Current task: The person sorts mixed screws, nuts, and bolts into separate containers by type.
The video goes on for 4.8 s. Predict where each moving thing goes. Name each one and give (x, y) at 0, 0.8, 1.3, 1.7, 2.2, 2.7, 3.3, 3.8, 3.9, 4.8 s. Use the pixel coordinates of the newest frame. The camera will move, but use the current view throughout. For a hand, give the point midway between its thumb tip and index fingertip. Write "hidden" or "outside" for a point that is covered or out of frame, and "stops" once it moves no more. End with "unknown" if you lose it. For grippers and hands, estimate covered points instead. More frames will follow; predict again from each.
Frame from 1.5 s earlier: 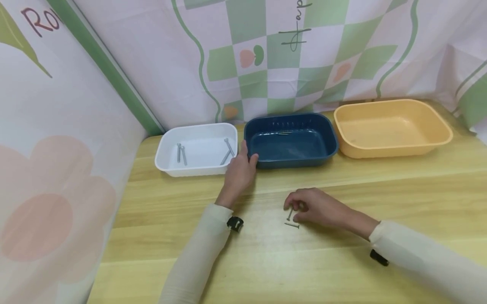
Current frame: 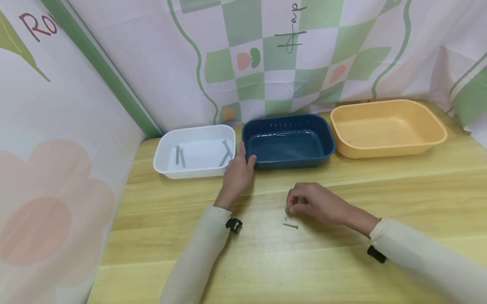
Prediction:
thin metal screw: (288, 214) (286, 193) (289, 174) (288, 163) (287, 155) (289, 147) (291, 138) hidden hidden hidden
right hand: (299, 210) (300, 190) (299, 173) (299, 164) (299, 155) (300, 153) (309, 151) (321, 161) (322, 161) (326, 189)

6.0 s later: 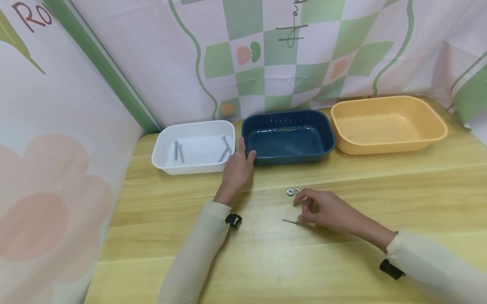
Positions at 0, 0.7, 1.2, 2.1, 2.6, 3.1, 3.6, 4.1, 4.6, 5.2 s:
thin metal screw: (290, 221) (290, 221) (287, 223) (280, 208) (281, 188) (285, 165) (286, 154) (288, 152) (273, 149) (273, 149)
right hand: (306, 212) (299, 224) (300, 226) (292, 208) (294, 187) (298, 167) (300, 155) (300, 153) stops

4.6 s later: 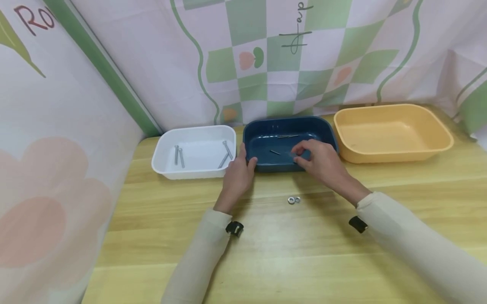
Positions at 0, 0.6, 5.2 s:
left hand: (259, 150) (259, 150) (303, 199)
right hand: (304, 157) (304, 159) (454, 130)

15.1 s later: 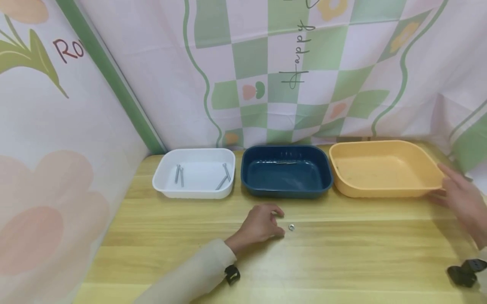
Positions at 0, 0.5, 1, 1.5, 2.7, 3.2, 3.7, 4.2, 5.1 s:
smaller silver hex nut: (291, 226) (291, 226) (291, 225) (291, 224) (316, 211) (333, 207) (342, 190) (350, 180) (364, 163)
left hand: (294, 226) (299, 228) (302, 229) (300, 228) (324, 213) (342, 210) (352, 194) (360, 184) (365, 181)

